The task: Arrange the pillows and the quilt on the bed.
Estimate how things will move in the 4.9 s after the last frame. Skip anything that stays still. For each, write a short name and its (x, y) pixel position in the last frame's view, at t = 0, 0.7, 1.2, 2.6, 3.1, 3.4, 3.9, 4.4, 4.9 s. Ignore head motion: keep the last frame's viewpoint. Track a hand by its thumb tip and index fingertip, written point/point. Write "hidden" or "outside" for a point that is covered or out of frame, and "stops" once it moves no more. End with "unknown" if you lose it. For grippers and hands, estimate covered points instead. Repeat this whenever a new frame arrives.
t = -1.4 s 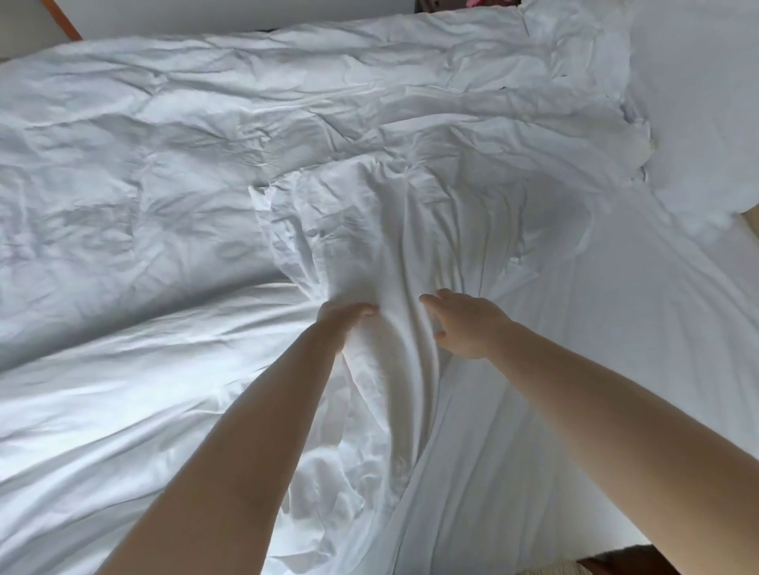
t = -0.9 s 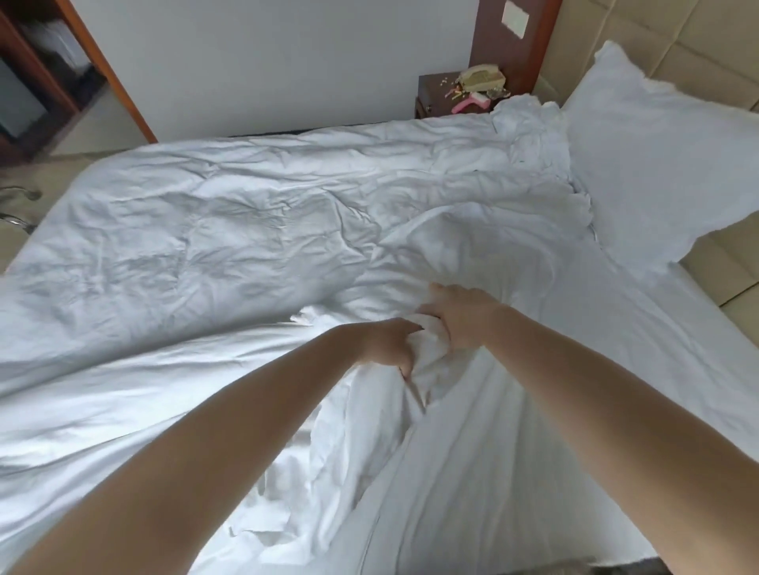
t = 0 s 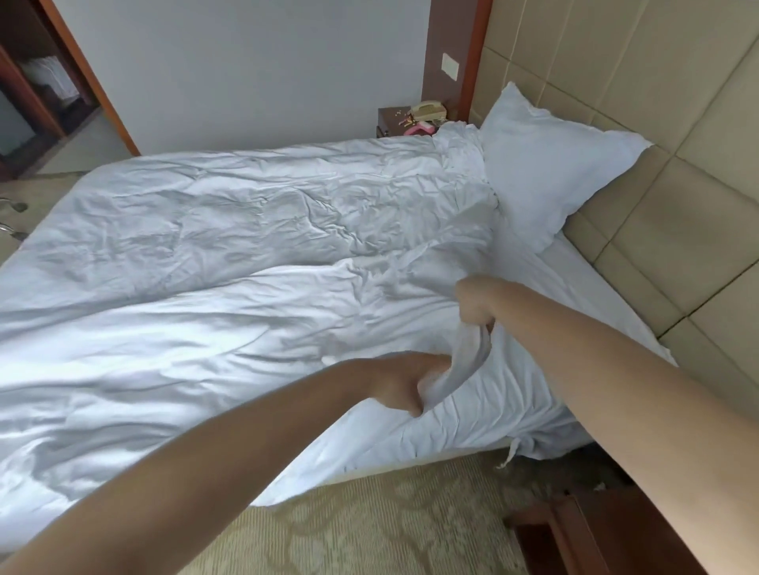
white quilt: (225, 285) (223, 293) (265, 295) (345, 338) (374, 299) (420, 324) (404, 336) (387, 321) (387, 321)
left hand: (415, 413)/(451, 366) (444, 321)/(435, 302) (549, 389)/(583, 380) (712, 444)/(695, 438) (739, 333)/outside outside (717, 407)/(726, 431) (587, 435)/(579, 436) (572, 412)/(565, 415)
right hand: (470, 312)/(478, 320) (502, 387)/(503, 393) (549, 309)/(551, 334) outside/(746, 375) outside/(734, 342) unknown

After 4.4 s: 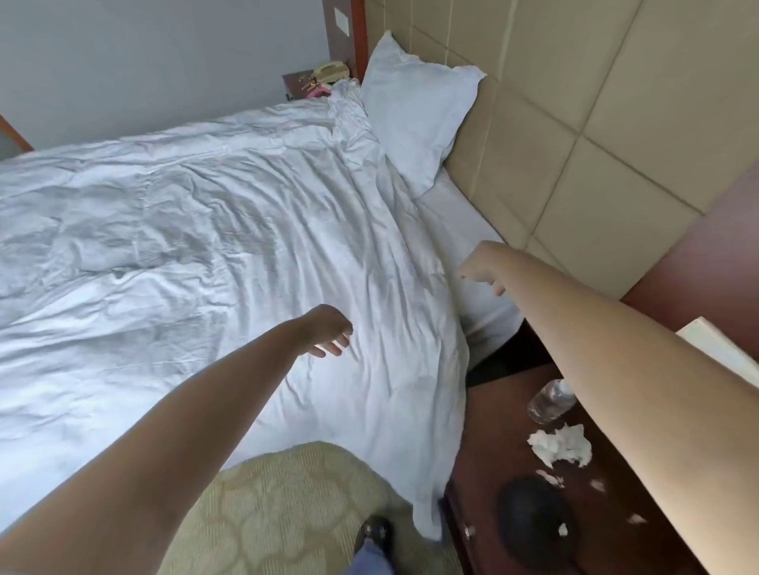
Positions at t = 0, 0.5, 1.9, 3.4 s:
white quilt: (178, 273) (178, 273) (289, 221) (303, 229)
left hand: (348, 331)/(350, 335) (359, 318)/(362, 323) (394, 274)/(400, 275) (424, 312)/(444, 301)
right hand: (465, 276)/(478, 275) (444, 277)/(459, 270) (453, 269)/(455, 270) (457, 279)/(461, 274)

